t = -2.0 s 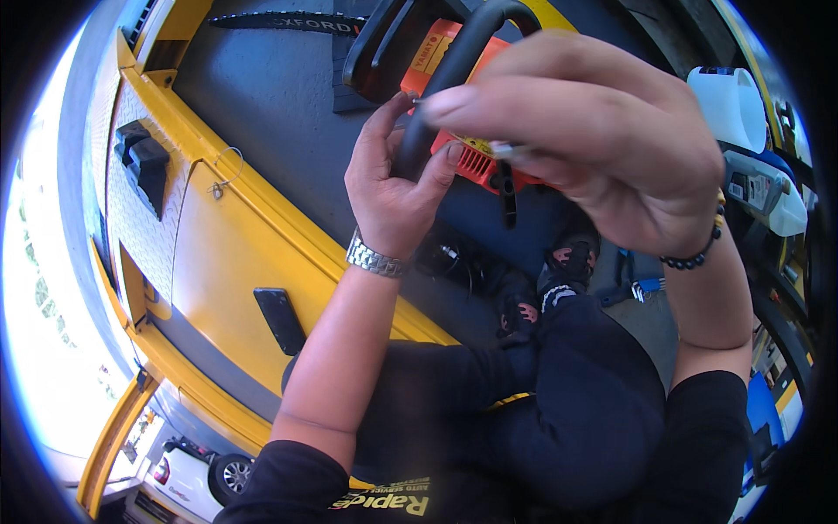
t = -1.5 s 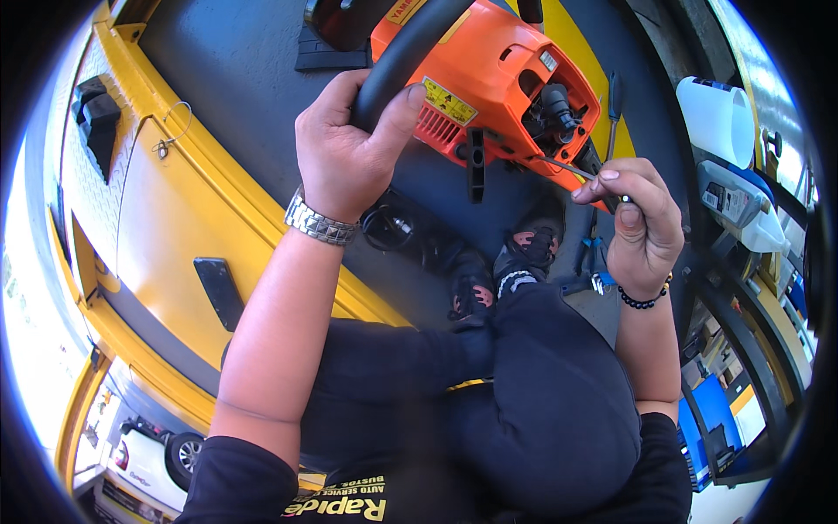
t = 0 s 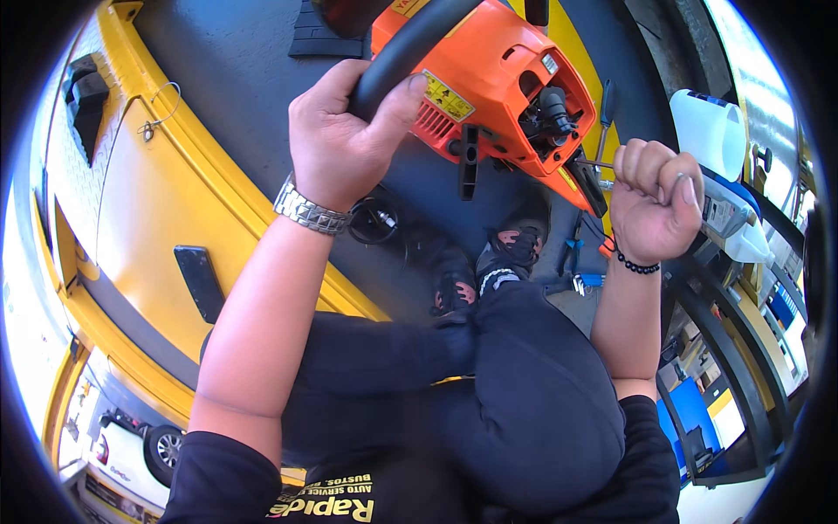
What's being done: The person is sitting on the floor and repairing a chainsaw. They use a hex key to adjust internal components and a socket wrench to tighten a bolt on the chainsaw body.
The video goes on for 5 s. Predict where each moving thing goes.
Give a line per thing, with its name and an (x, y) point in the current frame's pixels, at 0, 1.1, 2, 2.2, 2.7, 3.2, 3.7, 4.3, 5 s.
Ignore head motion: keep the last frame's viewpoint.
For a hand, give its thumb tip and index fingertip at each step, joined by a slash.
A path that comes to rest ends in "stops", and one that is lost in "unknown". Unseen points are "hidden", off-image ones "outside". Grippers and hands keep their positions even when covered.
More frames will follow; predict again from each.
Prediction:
right hand: (689, 189)/(664, 196) (616, 192)/(618, 201) (656, 188)/(603, 168) (640, 138)/(619, 166) (641, 184)/(608, 166) (655, 187)/(598, 165) (650, 151)/(610, 179) (679, 154)/(628, 180) (677, 169)/(606, 143)

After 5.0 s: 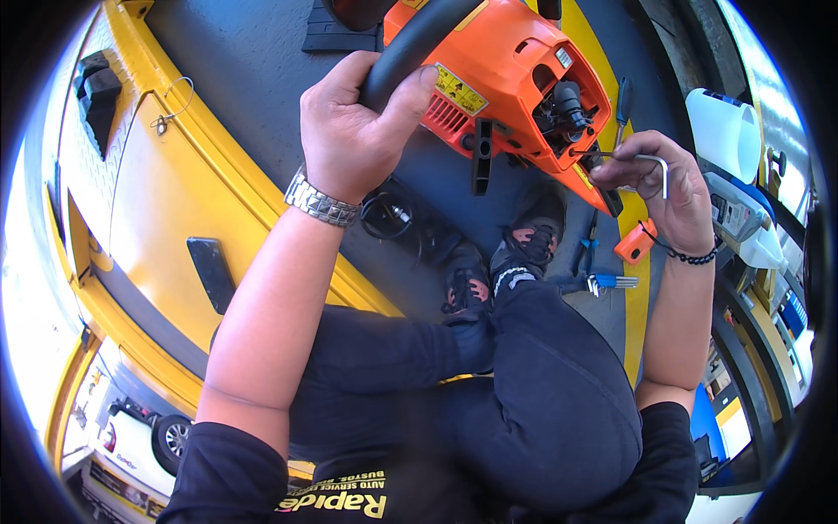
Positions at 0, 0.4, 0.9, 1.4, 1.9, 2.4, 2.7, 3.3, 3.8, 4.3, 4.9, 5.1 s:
silver L-shaped hex key: (631, 156) (630, 165) (627, 172) (622, 181) (622, 164) (628, 169) (632, 171) (638, 167) (639, 167) (640, 179) (622, 172) (656, 165)
right hand: (691, 171)/(620, 144) (681, 142)/(631, 164) (679, 181)/(614, 157) (626, 232)/(606, 183) (639, 157)/(635, 173) (663, 159)/(643, 182) (674, 166)/(631, 173) (669, 173)/(631, 162) (671, 180)/(640, 173) (662, 208)/(642, 193) (631, 200)/(608, 180) (687, 205)/(651, 169)

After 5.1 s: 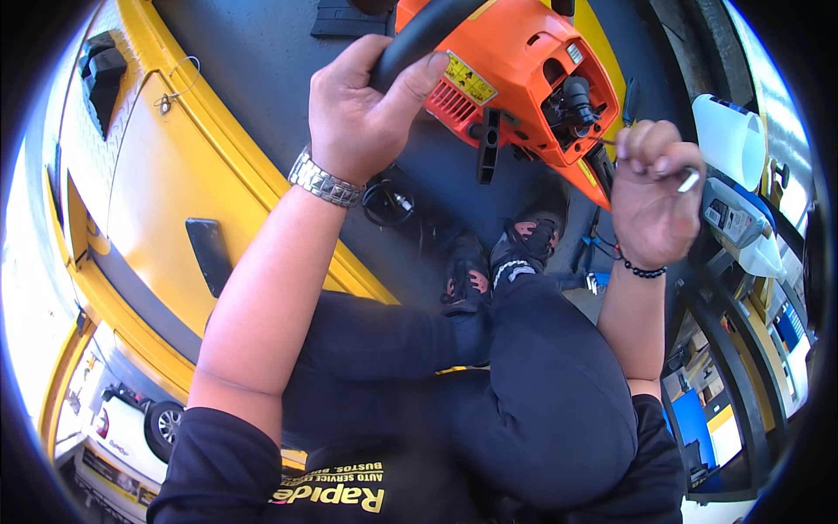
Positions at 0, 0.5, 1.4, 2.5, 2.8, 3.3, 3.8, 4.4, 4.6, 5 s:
silver L-shaped hex key: (663, 162) (666, 139) (640, 140) (653, 127) (648, 136) (647, 136) (654, 131) (656, 120) (656, 128) (650, 139)
left hand: (441, 66)/(414, 72) (439, 67)/(415, 68) (442, 65)/(414, 67) (438, 66)/(414, 64) (440, 66)/(416, 65) (439, 66)/(415, 63) (439, 65)/(416, 64) (409, 59)/(402, 63) stops
right hand: (693, 203)/(658, 166) (705, 183)/(664, 120) (675, 168)/(653, 136) (711, 146)/(647, 121) (698, 119)/(656, 129) (696, 130)/(657, 126) (700, 156)/(651, 118) (679, 152)/(633, 102) (682, 162)/(640, 107) (696, 122)/(656, 130)

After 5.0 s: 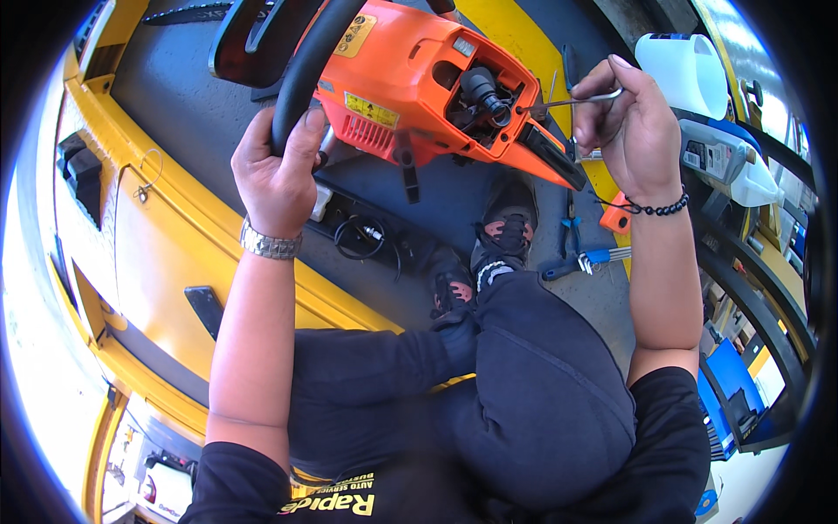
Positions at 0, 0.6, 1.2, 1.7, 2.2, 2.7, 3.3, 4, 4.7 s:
silver L-shaped hex key: (574, 101) (569, 97) (573, 86) (589, 85) (583, 106) (569, 112) (569, 103) (558, 95) (571, 102)
right hand: (618, 64)/(577, 90) (593, 69)/(585, 98) (623, 110)/(540, 81) (647, 90)/(563, 86) (639, 70)/(569, 111) (613, 75)/(572, 127) (621, 134)/(562, 112) (564, 77)/(573, 102) (581, 66)/(609, 110)

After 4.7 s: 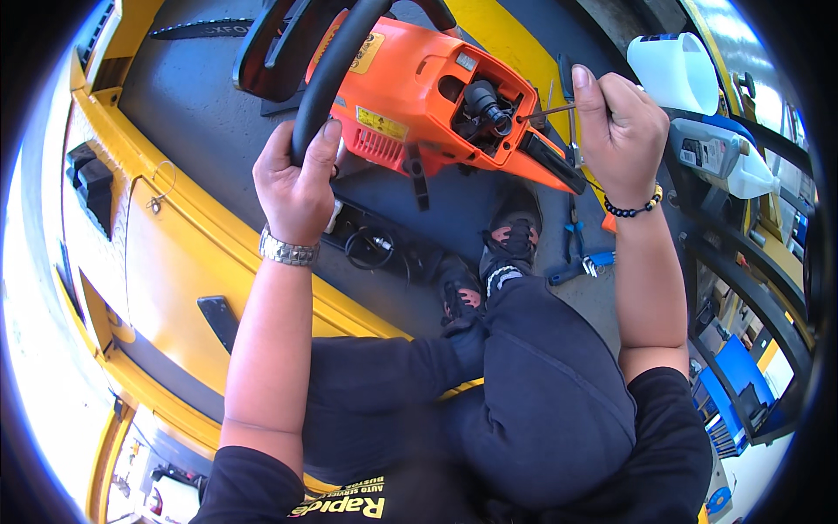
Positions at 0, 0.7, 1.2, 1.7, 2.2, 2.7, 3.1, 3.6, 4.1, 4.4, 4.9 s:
silver L-shaped hex key: (567, 107) (567, 112) (574, 113) (570, 130) (547, 132) (564, 112) (557, 100) (554, 96) (564, 99) (585, 97) (570, 97)
left hand: (336, 125)/(329, 134) (328, 125)/(331, 130) (324, 124)/(330, 128) (319, 126)/(324, 127) (320, 128)/(325, 128) (318, 127)/(322, 128) (322, 128)/(324, 128) (329, 129)/(328, 129) (322, 129)/(325, 129) stops
right hand: (575, 74)/(603, 113) (587, 78)/(565, 96) (596, 77)/(555, 46) (582, 142)/(555, 111) (583, 130)/(577, 123) (590, 124)/(556, 79) (585, 110)/(541, 59) (581, 131)/(549, 106) (627, 83)/(573, 69) (646, 81)/(594, 70) (606, 74)/(573, 92)

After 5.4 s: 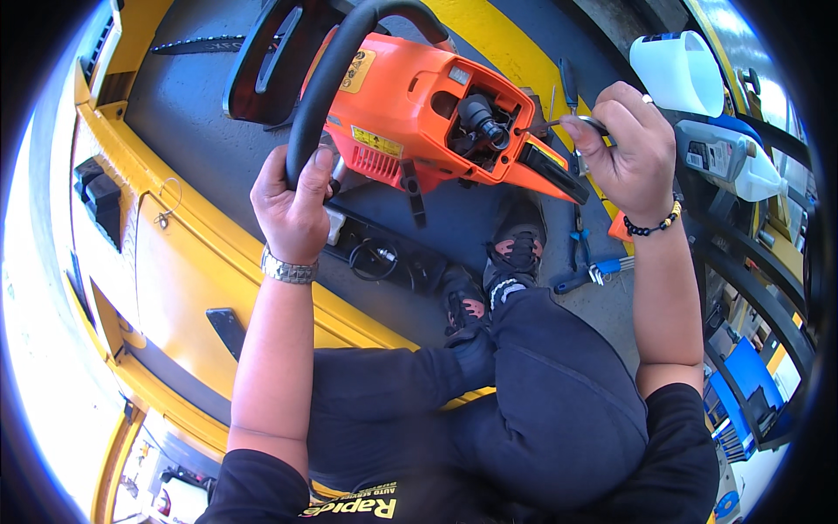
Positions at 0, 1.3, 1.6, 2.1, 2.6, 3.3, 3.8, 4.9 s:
orange chainsaw: (389, 93) (407, 145) (408, 144) (409, 143) (402, 144) (407, 137) (385, 116) (388, 95)
silver L-shaped hex key: (571, 121) (556, 110) (569, 142) (575, 161) (547, 156) (539, 154) (507, 86) (589, 122)
left hand: (318, 152)/(321, 150) (348, 225)/(332, 211) (343, 216)/(335, 208) (342, 217)/(335, 208) (371, 222)/(359, 207) (363, 212)/(351, 201) (326, 163)/(325, 156) (352, 129)/(345, 129)
right hand: (557, 125)/(603, 132) (578, 106)/(556, 122) (583, 147)/(572, 161) (587, 166)/(581, 184) (577, 182)/(600, 189) (544, 168)/(582, 198) (549, 72)/(543, 104) (446, 173)/(499, 69)

